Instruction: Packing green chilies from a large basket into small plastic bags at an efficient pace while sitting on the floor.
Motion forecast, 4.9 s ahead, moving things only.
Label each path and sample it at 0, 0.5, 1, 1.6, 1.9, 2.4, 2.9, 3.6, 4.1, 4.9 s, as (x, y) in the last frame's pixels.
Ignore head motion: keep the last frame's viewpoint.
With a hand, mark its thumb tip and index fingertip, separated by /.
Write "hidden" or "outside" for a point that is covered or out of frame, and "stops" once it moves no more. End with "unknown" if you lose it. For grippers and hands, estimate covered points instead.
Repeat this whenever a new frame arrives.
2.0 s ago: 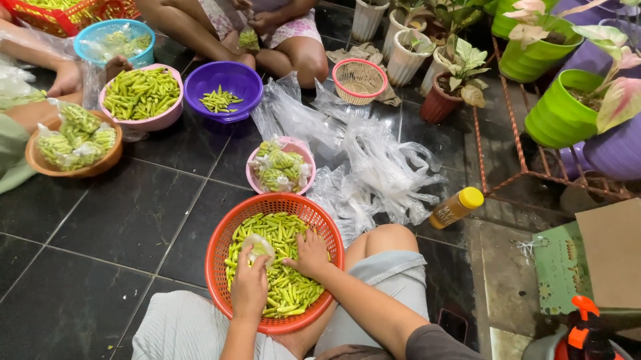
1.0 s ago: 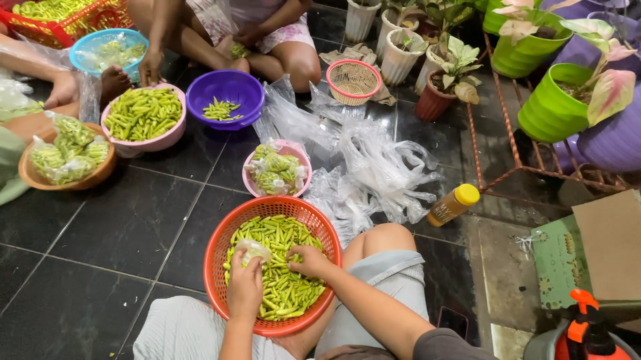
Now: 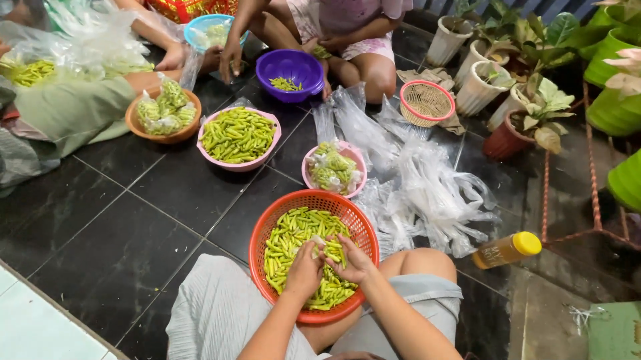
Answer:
left hand: (321, 264)/(322, 260) (324, 269)/(324, 269) (325, 268)/(325, 272) (328, 261)/(322, 262) (331, 264)/(326, 262) (328, 258)/(324, 259) (331, 258)/(327, 260) (331, 260)/(328, 261) (333, 260)/(331, 259) (337, 260)/(334, 261)
right hand: (340, 235)/(327, 237) (344, 242)/(333, 243) (337, 242)/(335, 240) (331, 246)/(328, 237) (332, 256)/(323, 239) (328, 246)/(323, 230) (329, 254)/(322, 241) stops

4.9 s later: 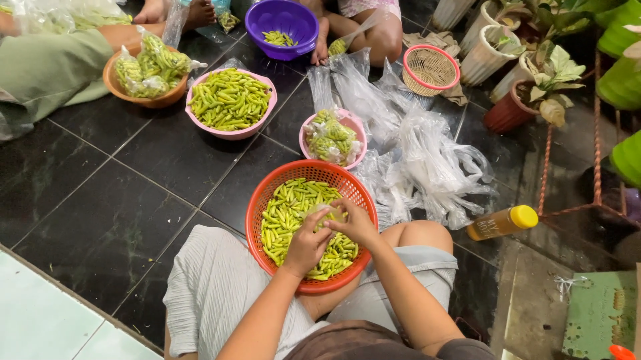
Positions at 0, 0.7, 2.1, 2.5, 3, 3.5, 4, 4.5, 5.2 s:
small clear plastic chili bag: (324, 215) (304, 205) (312, 213) (311, 214) (308, 213) (299, 207) (299, 206) (297, 209) (306, 212)
left hand: (335, 233)/(332, 234) (307, 219)/(307, 220) (318, 230)/(318, 230) (316, 229)/(317, 230) (313, 227)/(315, 225) (305, 219)/(306, 220) (305, 220)/(302, 221) (304, 225)/(299, 217) (313, 229)/(314, 226)
right hand: (326, 225)/(331, 205) (326, 204)/(325, 194) (323, 219)/(318, 213) (321, 222)/(317, 206) (322, 212)/(315, 202) (314, 228)/(315, 219) (312, 233)/(313, 222) (316, 239)/(317, 231) (319, 217)/(319, 203)

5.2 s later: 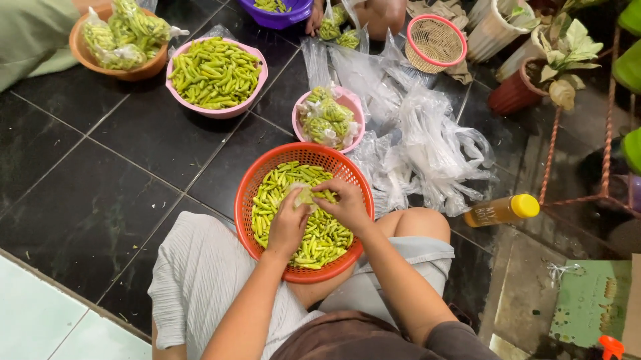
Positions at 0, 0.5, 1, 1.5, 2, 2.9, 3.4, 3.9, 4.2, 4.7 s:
small clear plastic chili bag: (301, 196) (303, 196) (304, 199) (300, 199) (298, 198) (306, 201) (308, 201) (312, 204) (290, 193) (294, 191)
left hand: (309, 213)/(309, 210) (310, 214)/(310, 214) (310, 213)/(311, 215) (308, 215)/(306, 218) (309, 213)/(309, 215) (313, 215)/(313, 219) (314, 216)/(311, 222) (310, 219)/(311, 218) (292, 208)/(294, 203) (294, 208)/(299, 204)
right hand: (315, 202)/(315, 187) (315, 203)/(310, 195) (315, 203)/(313, 201) (313, 206)/(308, 201) (310, 211)/(305, 196) (315, 207)/(311, 195) (312, 207)/(319, 193) (320, 205)/(324, 190) (323, 191)/(328, 178) (314, 206)/(316, 193)

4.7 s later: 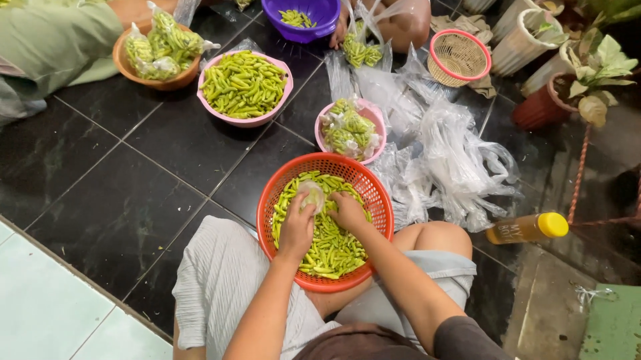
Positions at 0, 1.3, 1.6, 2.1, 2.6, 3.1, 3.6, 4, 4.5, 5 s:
small clear plastic chili bag: (311, 198) (319, 197) (321, 198) (303, 199) (308, 196) (321, 199) (324, 203) (323, 203) (319, 212) (343, 261)
left hand: (310, 214)/(316, 211) (325, 214)/(327, 213) (326, 213)/(327, 213) (301, 198)/(303, 206) (312, 210)/(313, 211) (327, 214)/(324, 209) (333, 220)/(333, 216) (332, 219)/(332, 217) (341, 237)/(312, 194) (342, 280)/(350, 283)
right hand: (329, 213)/(331, 200) (333, 204)/(329, 192) (331, 210)/(324, 194) (332, 198)/(333, 193) (326, 223)/(324, 217) (348, 223)/(343, 215) (333, 212)/(326, 195) (328, 201)/(328, 192) (329, 216)/(327, 216) (382, 218)/(364, 214)

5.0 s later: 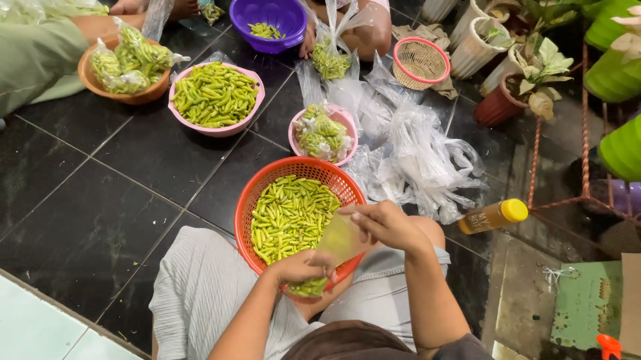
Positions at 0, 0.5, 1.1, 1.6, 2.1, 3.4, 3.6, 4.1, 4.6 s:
small clear plastic chili bag: (325, 260) (321, 252) (311, 239) (287, 206) (313, 238) (305, 231) (310, 227) (308, 235) (318, 237)
left hand: (327, 278)/(334, 281) (323, 253)/(323, 264) (323, 235)/(308, 239) (288, 218)/(295, 228) (298, 237)/(306, 231) (304, 224)/(310, 221) (306, 225)/(308, 218) (300, 232)/(305, 225) (312, 227)/(311, 226)
right hand: (359, 214)/(342, 212) (398, 183)/(403, 173) (327, 230)/(329, 232) (323, 244)/(324, 242) (312, 224)/(316, 227) (309, 226)/(305, 218) (312, 225)/(314, 213) (309, 236)/(315, 218) (312, 221)/(322, 215)

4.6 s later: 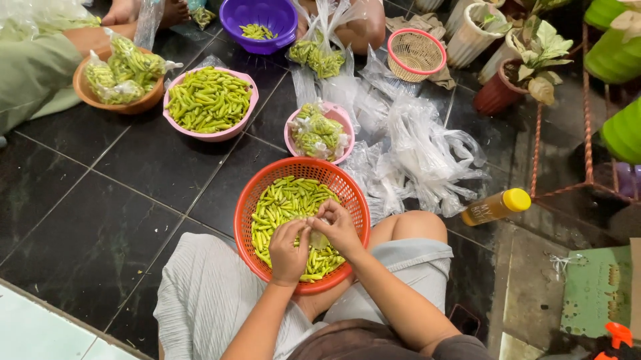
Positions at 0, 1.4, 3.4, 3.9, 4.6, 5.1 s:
large orange perforated basket: (302, 225) (302, 225) (302, 225) (275, 210) (257, 215) (272, 210)
small clear plastic chili bag: (316, 236) (341, 112) (351, 116) stops
pile of empty clear plastic bags: (419, 152) (419, 152) (443, 157) (464, 155) stops
left hand: (310, 227)/(309, 225) (300, 220)/(297, 218) unknown
right hand: (311, 221)/(320, 214) (343, 140)/(342, 127) (407, 205)/(398, 195) (333, 209)/(334, 194) (307, 210)/(317, 195) (316, 211)/(325, 188)

